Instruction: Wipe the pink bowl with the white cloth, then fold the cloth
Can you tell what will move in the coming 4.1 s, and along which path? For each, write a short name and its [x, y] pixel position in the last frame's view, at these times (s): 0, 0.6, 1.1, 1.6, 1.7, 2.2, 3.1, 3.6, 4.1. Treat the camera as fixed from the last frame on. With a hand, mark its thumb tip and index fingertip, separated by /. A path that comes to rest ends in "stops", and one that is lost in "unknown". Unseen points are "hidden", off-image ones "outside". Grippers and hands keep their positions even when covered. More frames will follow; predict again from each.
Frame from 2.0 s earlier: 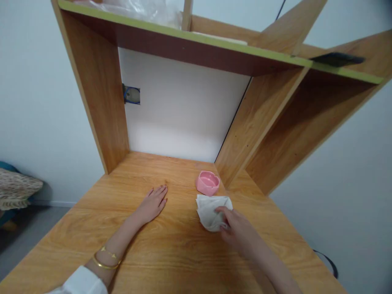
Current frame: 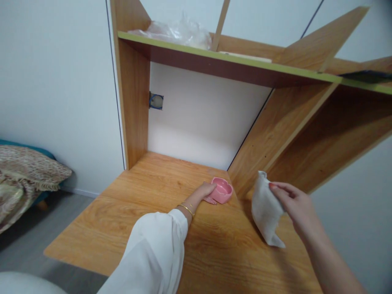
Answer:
pink bowl: [221, 190] [209, 187] [196, 179] [189, 185] [190, 187] [191, 196] [193, 193] [193, 193] [192, 196]
white cloth: hidden [248, 217] [248, 204] [314, 183] [319, 195] [221, 210] [231, 216] stops
left hand: [217, 186]/[211, 190] [206, 187]/[202, 186] [189, 179]/[188, 188] [182, 180]/[185, 191] [183, 180]/[185, 192] [185, 186]/[183, 204] [191, 197]/[188, 188] [191, 201]/[187, 186] [190, 202]/[188, 188]

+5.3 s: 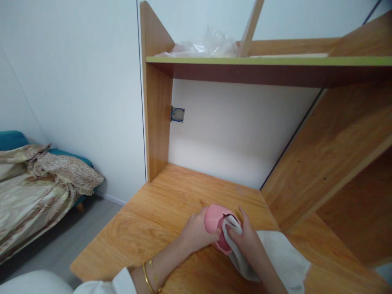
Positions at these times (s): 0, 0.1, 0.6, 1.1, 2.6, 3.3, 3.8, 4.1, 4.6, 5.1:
pink bowl: [220, 226] [220, 226] [220, 217] [221, 225] [219, 225] [219, 227] [219, 216] [216, 218] stops
white cloth: [271, 257] [271, 257] [267, 254] [274, 255] [267, 245] [265, 244] [262, 245] [247, 246] stops
left hand: [218, 232]/[215, 211] [219, 231]/[216, 212] [223, 231]/[214, 206] [219, 235]/[214, 209] [217, 230]/[215, 211] [216, 230]/[218, 212] [226, 237]/[215, 209] [217, 229]/[213, 210] [215, 220]/[210, 203] [214, 227]/[211, 211]
right hand: [230, 224]/[239, 207] [232, 224]/[238, 207] [233, 222]/[242, 207] [233, 219]/[250, 205] [235, 221]/[248, 201] [235, 222]/[244, 204] [239, 221]/[244, 207] [236, 220]/[247, 204] [237, 224]/[244, 207] [235, 220]/[249, 203]

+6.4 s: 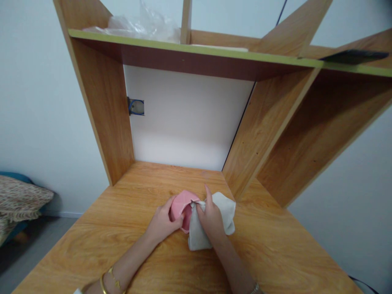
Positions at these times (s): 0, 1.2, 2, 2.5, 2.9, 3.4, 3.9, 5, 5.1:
pink bowl: [184, 209] [184, 209] [179, 207] [181, 203] [170, 198] [150, 183] [158, 188] [220, 203] [221, 203]
white cloth: [211, 219] [210, 219] [210, 219] [210, 218] [199, 220] [187, 216] [178, 244] stops
left hand: [181, 216]/[179, 196] [182, 213]/[179, 195] [183, 215]/[179, 195] [186, 213]/[177, 192] [172, 197]/[168, 195] [152, 188]/[141, 183] [159, 192]/[152, 181] [165, 195]/[169, 195] [161, 192]/[165, 193]
right hand: [199, 203]/[206, 185] [198, 205]/[204, 188] [200, 201]/[208, 184] [200, 200]/[204, 189] [199, 204]/[203, 189] [194, 223]/[192, 209] [186, 207]/[188, 196] [231, 203]/[228, 207] [232, 202]/[228, 205]

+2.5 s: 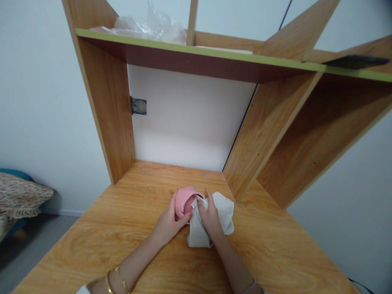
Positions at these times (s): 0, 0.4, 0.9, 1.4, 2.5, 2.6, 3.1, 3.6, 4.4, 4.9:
pink bowl: [187, 203] [174, 197] [155, 182] [165, 187] [223, 203] [223, 203] [227, 207] stops
white cloth: [211, 218] [200, 220] [188, 216] [180, 243] [180, 243] [180, 243] [178, 241] [177, 240] [185, 197] [176, 229]
left hand: [187, 213]/[178, 192] [173, 197]/[169, 195] [154, 188]/[143, 182] [161, 191]/[154, 181] [167, 195]/[171, 195] [162, 192]/[166, 192] [158, 202]/[155, 208] [145, 217]/[152, 209] [148, 187]/[152, 186] [138, 227]/[143, 217]
right hand: [201, 201]/[205, 189] [200, 204]/[204, 189] [195, 223]/[193, 209] [188, 207]/[189, 196] [232, 204]/[228, 207] [233, 203]/[229, 205] [207, 215]/[201, 209] [209, 221]/[208, 221] [219, 195]/[217, 195] [210, 248]/[208, 244]

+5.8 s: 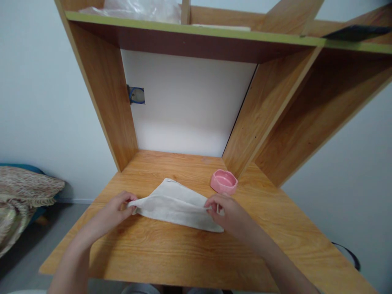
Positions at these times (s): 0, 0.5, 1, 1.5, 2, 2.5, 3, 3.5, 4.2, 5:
white cloth: [176, 207] [180, 245] [189, 227] [188, 218] [188, 217] [188, 217] [188, 212] [191, 213] [169, 209] [168, 209]
left hand: [137, 206]/[137, 208] [118, 262]/[118, 268] [149, 207]/[155, 199] [154, 196]/[158, 186] [132, 230]/[147, 223] [147, 222]/[148, 224] [153, 201]/[154, 197] [183, 214]/[188, 212] [147, 205]/[150, 200] [151, 210]/[145, 209]

